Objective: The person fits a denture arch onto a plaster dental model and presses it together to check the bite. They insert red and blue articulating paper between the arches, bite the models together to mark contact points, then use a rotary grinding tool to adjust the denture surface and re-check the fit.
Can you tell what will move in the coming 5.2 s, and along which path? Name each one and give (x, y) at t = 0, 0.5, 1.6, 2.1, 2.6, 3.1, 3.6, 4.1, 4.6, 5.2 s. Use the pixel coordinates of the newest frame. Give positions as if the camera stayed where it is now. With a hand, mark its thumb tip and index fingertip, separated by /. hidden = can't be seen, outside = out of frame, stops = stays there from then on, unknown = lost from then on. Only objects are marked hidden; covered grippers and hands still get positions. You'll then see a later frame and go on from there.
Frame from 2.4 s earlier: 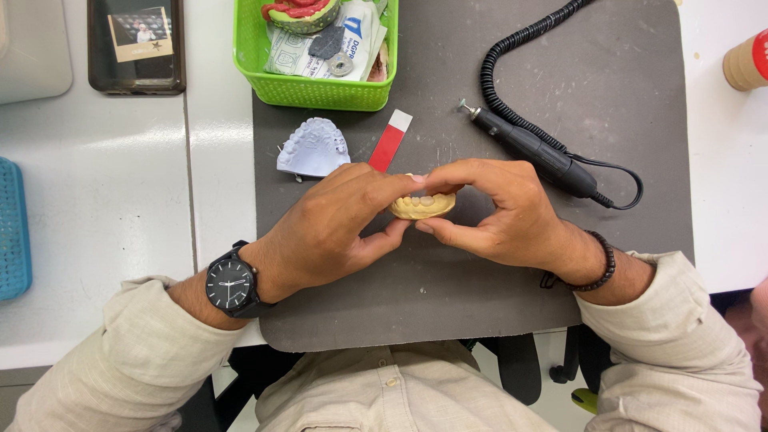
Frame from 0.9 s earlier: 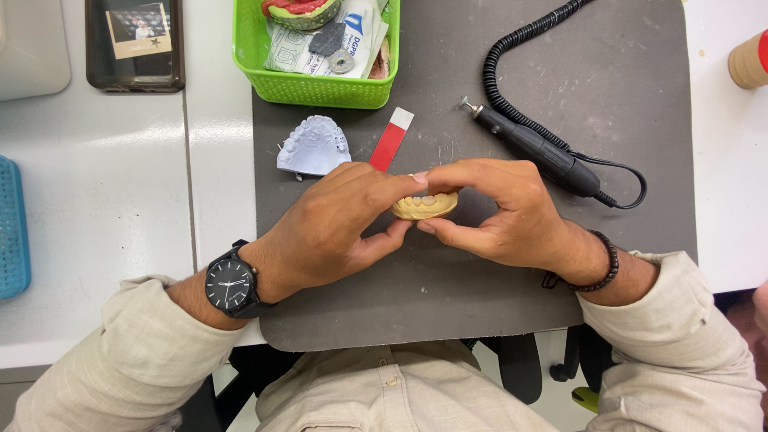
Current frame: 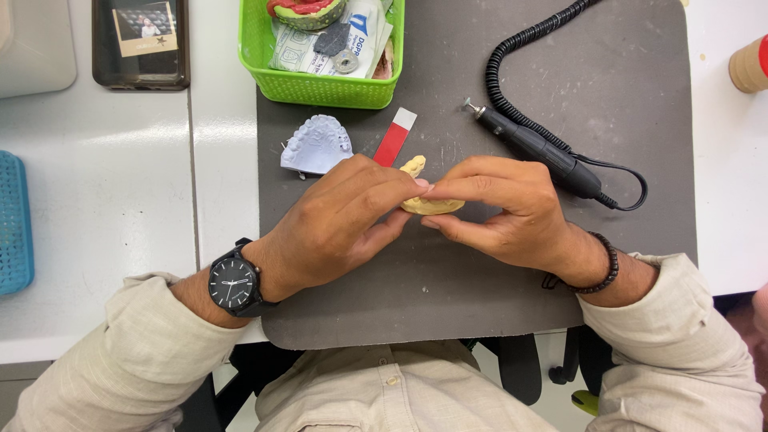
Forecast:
yellow lower dental arch model: (426, 198) (428, 197) (427, 197) (428, 198) (427, 195) (419, 171) (420, 176) stops
left hand: (406, 218)/(423, 182) (406, 219)/(421, 184) (404, 215)/(421, 181) (406, 218)/(423, 182) (402, 213)/(415, 167) (397, 196)/(404, 157) (398, 199)/(407, 162) stops
right hand: (429, 222)/(425, 189) (430, 222)/(431, 177) (431, 224)/(440, 193) (429, 224)/(436, 191) (431, 223)/(438, 183) (428, 195)/(433, 152) (428, 202)/(432, 169) (426, 206)/(420, 174) stops

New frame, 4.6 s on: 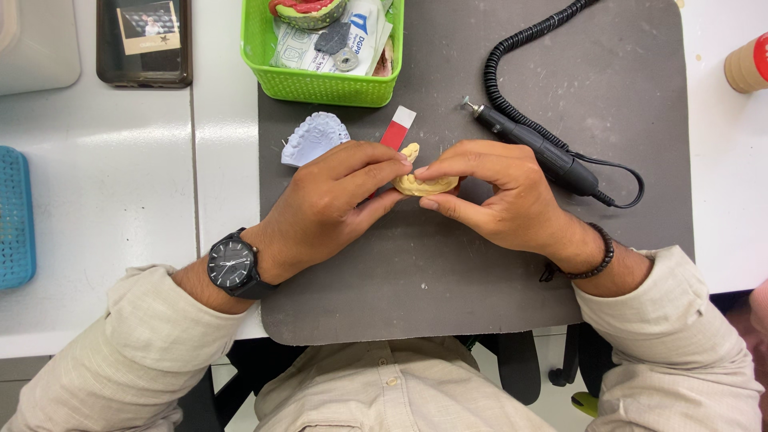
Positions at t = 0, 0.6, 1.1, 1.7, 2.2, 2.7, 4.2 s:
yellow lower dental arch model: (421, 180) (421, 180) (421, 181) (423, 180) (422, 181) (391, 126) (371, 116)
pale blue upper dental model: (316, 139) (316, 139) (316, 139) (316, 139) (316, 139) (316, 139) (487, 97)
left hand: (399, 200)/(407, 164) (399, 201)/(408, 165) (399, 201)/(408, 164) (400, 202)/(409, 165) (400, 202)/(409, 165) (371, 149)/(371, 110) (349, 133)/(351, 100)
right hand: (425, 204)/(420, 173) (427, 207)/(421, 177) (427, 206)/(423, 174) (429, 204)/(433, 164) (429, 206)/(435, 164) (426, 180)/(436, 140) (510, 65)/(486, 58)

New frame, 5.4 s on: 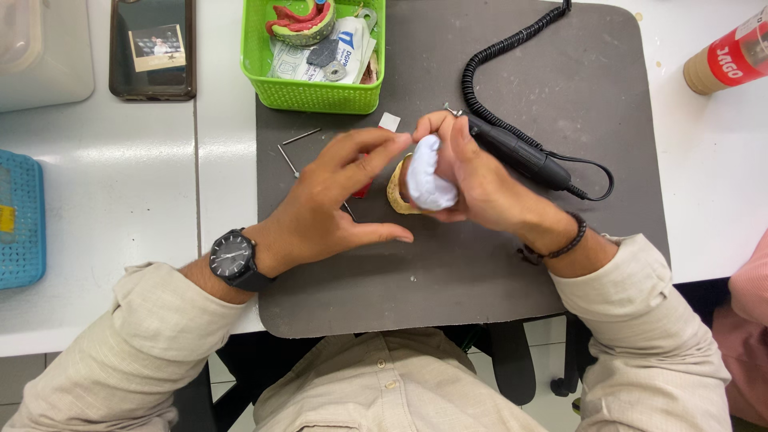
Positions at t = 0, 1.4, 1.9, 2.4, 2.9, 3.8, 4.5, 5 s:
yellow lower dental arch model: (400, 192) (402, 174) (400, 175) (399, 173) (394, 184) (396, 171) (410, 154) (415, 158)
pale blue upper dental model: (428, 175) (348, 120) (369, 141) (372, 153) (374, 164) (376, 162) (391, 142) (399, 140)
left hand: (403, 239)/(407, 143) (368, 160)/(333, 84) (375, 178)/(358, 105) (370, 186)/(366, 114) (361, 194)/(374, 127) (359, 193)/(367, 126) (367, 174)/(377, 129) (383, 181)/(384, 126)
right hand: (463, 119)/(413, 144) (396, 202)/(409, 104) (389, 197)/(393, 115) (381, 200)/(401, 111) (376, 210)/(393, 113) (375, 204)/(401, 111) (384, 189)/(428, 111) (390, 192)/(440, 141)

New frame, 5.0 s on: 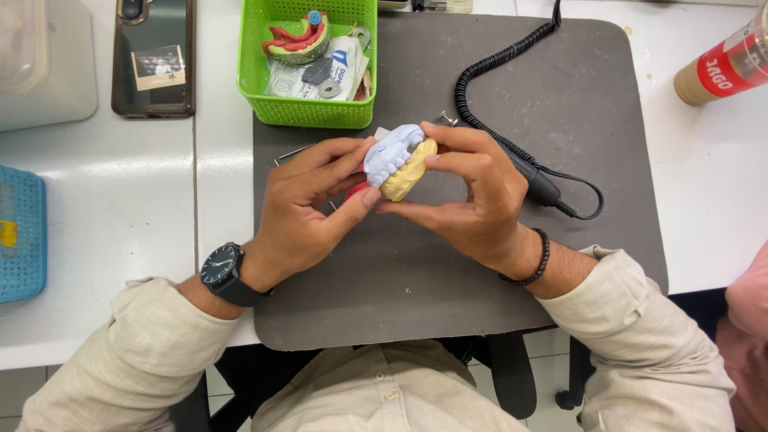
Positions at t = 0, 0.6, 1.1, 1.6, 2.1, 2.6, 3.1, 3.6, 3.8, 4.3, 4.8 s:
yellow lower dental arch model: (408, 170) (388, 172) (392, 165) (395, 166) (390, 171) (388, 182) (390, 192) (400, 209) (402, 209) (404, 202) (396, 184)
pale blue upper dental model: (391, 154) (372, 154) (377, 142) (380, 144) (380, 146) (381, 157) (384, 161) (396, 183) (398, 183) (397, 176) (390, 158)
left hand: (378, 193)/(378, 139) (380, 197)/(356, 136) (351, 167)/(366, 133) (357, 168)/(369, 135) (351, 169)/(371, 142) (375, 208)/(371, 142) (371, 199)/(368, 131) (379, 214)/(386, 157) (381, 217)/(387, 157) (387, 218)/(382, 150) (389, 207)/(373, 138)
right hand: (386, 203)/(432, 154) (379, 197)/(407, 163) (387, 195)/(402, 167) (392, 205)/(405, 168) (389, 203)/(397, 173) (393, 202)/(386, 197) (399, 206)/(418, 162) (394, 216)/(403, 164) (394, 216)/(403, 162) (400, 220)/(426, 159) (406, 201)/(413, 177)

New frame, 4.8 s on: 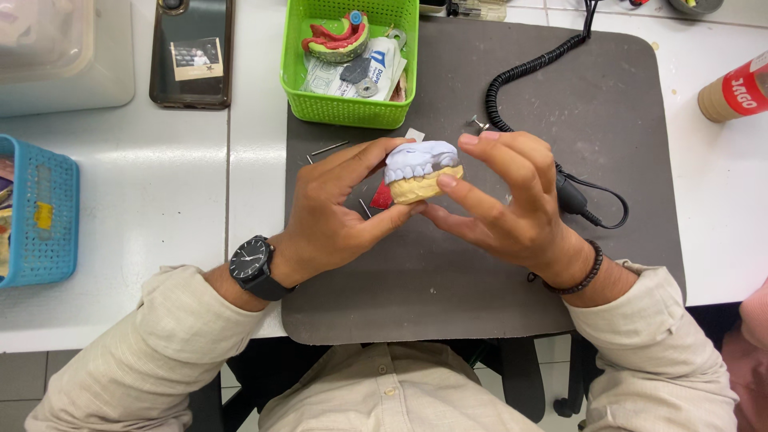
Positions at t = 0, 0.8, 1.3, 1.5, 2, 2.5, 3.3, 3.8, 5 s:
yellow lower dental arch model: (424, 186) (437, 177) (443, 182) (444, 183) (433, 212) (426, 206) (425, 191) (410, 209) (411, 167)
pale blue upper dental model: (420, 160) (421, 154) (422, 163) (423, 165) (425, 186) (423, 180) (425, 170) (423, 224) (400, 149)
left hand: (415, 209)/(406, 140) (395, 185)/(412, 133) (403, 203)/(409, 147) (402, 200)/(412, 147) (413, 235)/(410, 159) (404, 216)/(418, 152) (414, 219)/(420, 158) (385, 197)/(418, 200) (409, 195)/(396, 146)
right hand: (429, 203)/(444, 180) (427, 213)/(445, 191) (426, 221)/(454, 193) (433, 220)/(447, 204) (428, 222)/(423, 236) (426, 212)/(437, 160) (430, 223)/(443, 152) (420, 233)/(457, 164) (420, 212)/(432, 170)

